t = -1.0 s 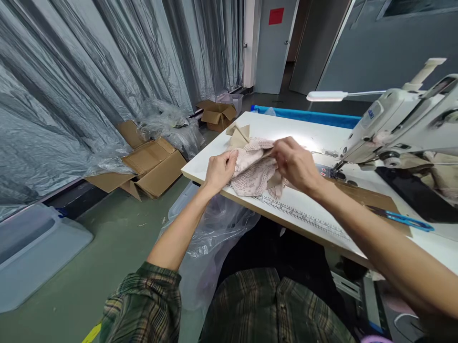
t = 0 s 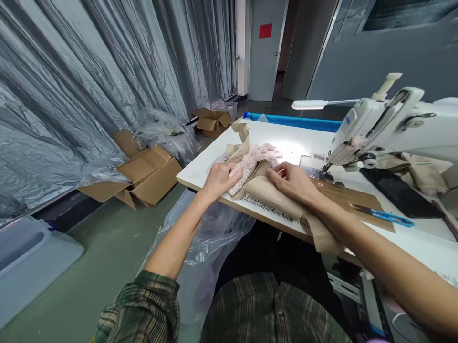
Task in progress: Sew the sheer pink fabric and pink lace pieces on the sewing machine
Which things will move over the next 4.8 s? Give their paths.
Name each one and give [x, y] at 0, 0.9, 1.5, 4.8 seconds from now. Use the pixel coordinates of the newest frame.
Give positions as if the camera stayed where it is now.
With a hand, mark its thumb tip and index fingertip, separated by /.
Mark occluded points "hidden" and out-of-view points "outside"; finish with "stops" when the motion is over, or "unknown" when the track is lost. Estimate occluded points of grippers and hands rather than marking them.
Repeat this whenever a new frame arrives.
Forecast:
sheer beige-pink fabric piece: [276, 192] [292, 241] [251, 242] [325, 231]
pink lace piece: [252, 162] [263, 173] stops
left hand: [239, 170]/[234, 179] [228, 163]/[226, 157] [214, 250]/[203, 242] [228, 248]/[238, 207]

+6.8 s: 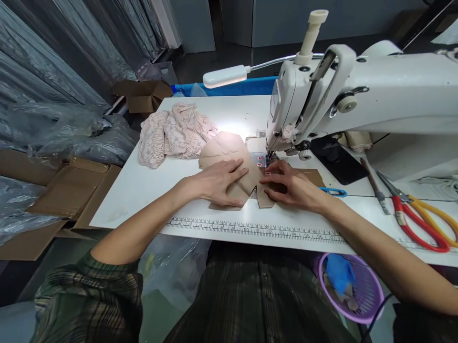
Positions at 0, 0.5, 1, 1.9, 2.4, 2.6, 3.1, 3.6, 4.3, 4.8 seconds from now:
sheer beige-pink fabric piece: [230, 162] [239, 163] [238, 145] [240, 139] [241, 130] [245, 126] [247, 119] [250, 115] [261, 117] [256, 122]
left hand: [242, 207]/[249, 172] [268, 168]/[264, 158] [257, 163]/[260, 163] [262, 154]/[269, 157] unknown
right hand: [267, 192]/[261, 186] [267, 199]/[259, 186] [267, 193]/[261, 180] [271, 187]/[266, 177] [273, 184]/[266, 171] [274, 185]/[266, 174] [276, 186]/[269, 175] [278, 185]/[270, 177] [279, 192]/[269, 180] [278, 189]/[269, 179]

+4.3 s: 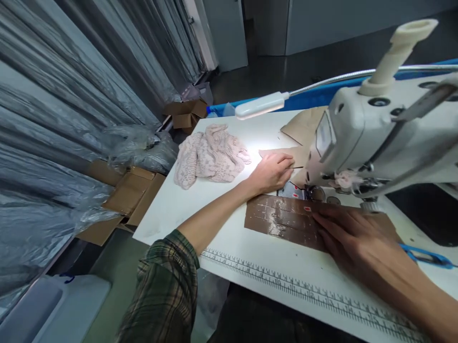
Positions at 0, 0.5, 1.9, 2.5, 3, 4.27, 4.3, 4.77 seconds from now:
sheer beige-pink fabric piece: [301, 143] [295, 151] stops
pink lace piece: [225, 156] [225, 156] [313, 309] [282, 232] [284, 236] [275, 249] [277, 251] [300, 273]
left hand: [291, 171]/[294, 166] [279, 173]/[276, 154] [307, 285]/[293, 263] [244, 218]/[245, 202] [251, 201]/[251, 191] [252, 248]/[265, 240] [257, 250]/[270, 241] [306, 261]/[311, 240]
right hand: [322, 233]/[308, 215] [322, 232]/[308, 214] [313, 288]/[302, 285] [302, 204]/[300, 202] [303, 218]/[299, 203] [312, 233]/[302, 214] [313, 237]/[303, 219] [314, 258]/[309, 250]

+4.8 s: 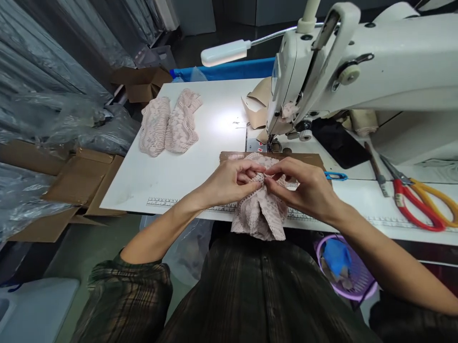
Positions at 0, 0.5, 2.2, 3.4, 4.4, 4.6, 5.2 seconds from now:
pink lace piece: [260, 200] [262, 200] [259, 194] [258, 196] [253, 193] [241, 188] [237, 197]
red and yellow scissors: [413, 194] [413, 194] [420, 208] [300, 204] [376, 204] [377, 200] [368, 198]
left hand: [264, 186]/[268, 174] [264, 184]/[271, 176] [257, 179]/[256, 178] [258, 182]/[258, 179] [240, 182]/[240, 168] [216, 179]/[221, 164] [221, 190]/[220, 185]
right hand: [269, 182]/[266, 179] [269, 175]/[270, 180] [372, 203]/[383, 175] [292, 205]/[293, 204] [379, 214]/[378, 188] [366, 202]/[360, 179] [236, 186]/[233, 185]

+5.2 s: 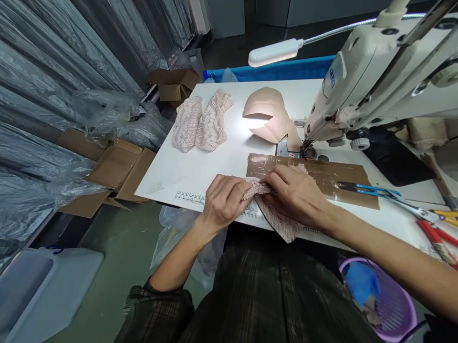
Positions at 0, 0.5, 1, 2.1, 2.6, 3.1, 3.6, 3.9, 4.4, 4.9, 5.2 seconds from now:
pink lace piece: [269, 201] [272, 204] [273, 205] [261, 194] [263, 193] [262, 193] [268, 196] [273, 200] stops
left hand: [252, 191]/[254, 186] [253, 198]/[263, 198] [259, 199]/[269, 198] [201, 164]/[209, 176] [211, 171]/[205, 164] [220, 167]/[219, 161] [286, 174]/[288, 161] [291, 188]/[298, 179] [283, 184]/[288, 172] [282, 181]/[288, 173] [278, 177]/[275, 180]
right hand: [268, 189]/[264, 188] [271, 195]/[263, 193] [276, 193]/[277, 195] [285, 182]/[281, 173] [283, 170]/[286, 177] [280, 171]/[282, 174] [287, 170]/[282, 171] [284, 167]/[278, 165] [289, 178]/[282, 177] [284, 178]/[285, 183] [286, 178]/[288, 182]

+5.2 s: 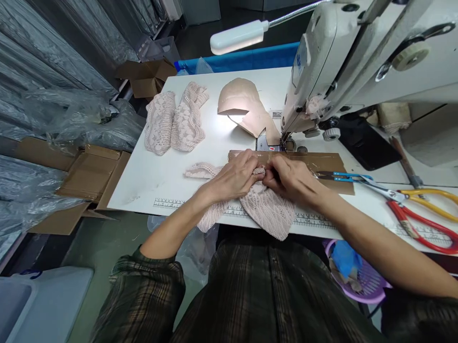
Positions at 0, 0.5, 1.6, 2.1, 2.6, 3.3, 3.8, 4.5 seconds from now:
red and yellow scissors: [409, 208] [409, 208] [409, 208] [416, 205] [409, 206] [305, 191] [303, 198] [353, 191]
left hand: [259, 174]/[256, 177] [266, 174]/[259, 175] [264, 174]/[264, 173] [264, 173]/[260, 172] [266, 175]/[262, 173] [268, 179]/[265, 175] [268, 179]/[266, 174] [276, 181]/[265, 157]
right hand: [266, 175]/[268, 178] [273, 175]/[265, 172] [269, 175]/[269, 174] [402, 194]/[394, 183] [418, 220]/[418, 188] [298, 194]/[300, 179] [293, 203]/[296, 201] [347, 197]/[360, 174]

